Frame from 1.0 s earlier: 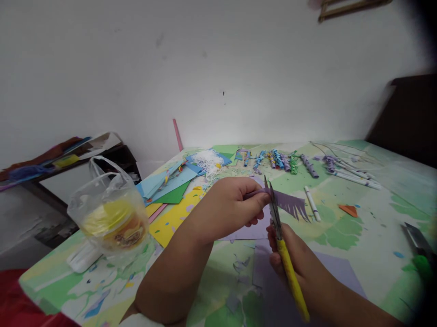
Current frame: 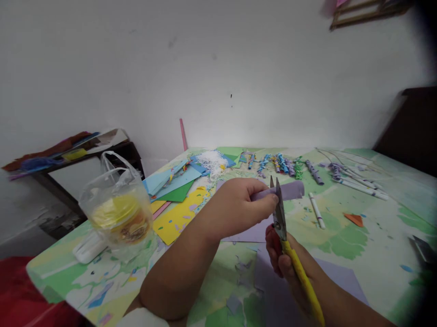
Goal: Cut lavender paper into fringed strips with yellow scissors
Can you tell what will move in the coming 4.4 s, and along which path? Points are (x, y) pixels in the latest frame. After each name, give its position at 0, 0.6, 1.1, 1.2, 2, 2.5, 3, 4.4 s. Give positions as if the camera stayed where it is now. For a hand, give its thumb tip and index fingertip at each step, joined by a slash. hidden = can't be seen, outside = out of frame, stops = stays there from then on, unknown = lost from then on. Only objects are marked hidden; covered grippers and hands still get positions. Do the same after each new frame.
fringed lavender paper strip: (284, 191) (288, 190) (289, 190) (287, 190) (293, 195) (297, 201) (296, 202) (297, 199)
left hand: (274, 198)/(265, 216) (273, 194)/(262, 213) (274, 194)/(264, 214) (275, 195)/(265, 215) (274, 196)/(263, 214) (275, 196)/(264, 214) (275, 197)/(262, 213) (277, 197)/(256, 211)
right hand: (277, 254)/(264, 247) (279, 260)/(263, 248) (274, 255)/(264, 238) (275, 254)/(265, 239) (277, 254)/(265, 240) stops

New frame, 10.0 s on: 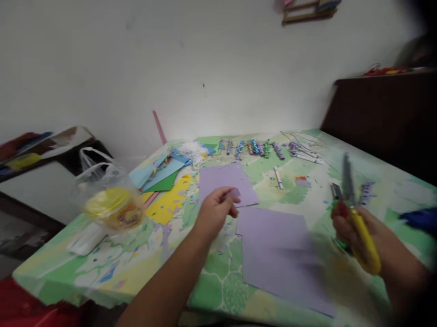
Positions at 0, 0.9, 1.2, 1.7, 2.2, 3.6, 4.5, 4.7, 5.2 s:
scissors with yellow and red handles: (352, 208) (275, 230) (275, 232) (278, 237) (278, 240) (279, 242) (279, 242) (280, 243) (281, 246)
small lavender paper piece: (234, 194) (243, 207) (247, 217) (246, 221) (247, 226) (246, 226) (246, 229) stops
left hand: (233, 192)/(233, 192) (244, 206)/(240, 208) (254, 223)/(250, 220) (251, 226)/(252, 232) (249, 232)/(248, 239) (248, 228)/(248, 240) (247, 234)/(255, 236) (247, 236)/(255, 237) (248, 234)/(254, 240)
right hand: (314, 219)/(324, 215) (267, 243)/(270, 227) (267, 248)/(271, 227) (272, 254)/(269, 229) (272, 257)/(269, 227) (272, 258)/(275, 243) (274, 258)/(271, 235) (274, 261)/(270, 234) (273, 263)/(275, 244)

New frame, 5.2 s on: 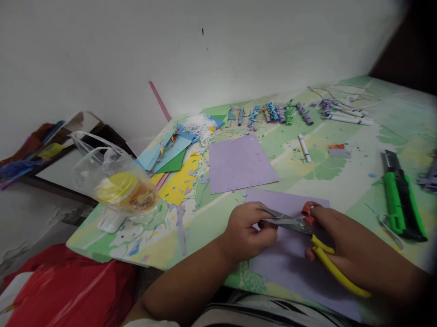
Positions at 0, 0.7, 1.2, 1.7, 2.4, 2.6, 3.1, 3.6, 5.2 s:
scissors with yellow and red handles: (310, 231) (314, 229) (314, 230) (314, 230) (312, 225) stops
small lavender paper piece: (270, 219) (267, 216) (271, 219) (272, 215) (269, 209) (268, 211) (270, 208) stops
left hand: (272, 223)/(280, 230) (274, 218)/(276, 226) (277, 221)/(279, 229) (276, 222)/(278, 236) (275, 214)/(276, 218) (271, 213)/(277, 216) (273, 214)/(279, 217) (273, 213)/(278, 217) (274, 215)/(276, 216)
right hand: (300, 249)/(302, 228) (305, 246)/(304, 226) (304, 247)/(304, 226) (305, 244)/(309, 231) (307, 241)/(309, 226) (308, 241)/(308, 226) (312, 242)/(308, 225) (313, 243)/(312, 226) (310, 236)/(312, 224)

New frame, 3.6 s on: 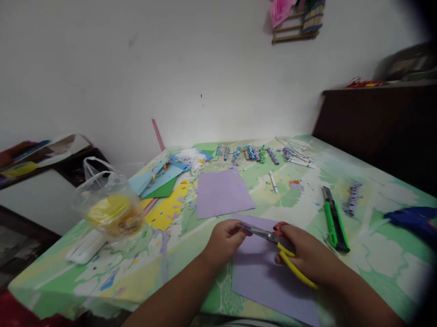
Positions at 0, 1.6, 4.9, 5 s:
left hand: (247, 230)/(251, 235) (248, 233)/(250, 235) (224, 226)/(225, 232) (224, 226)/(225, 232)

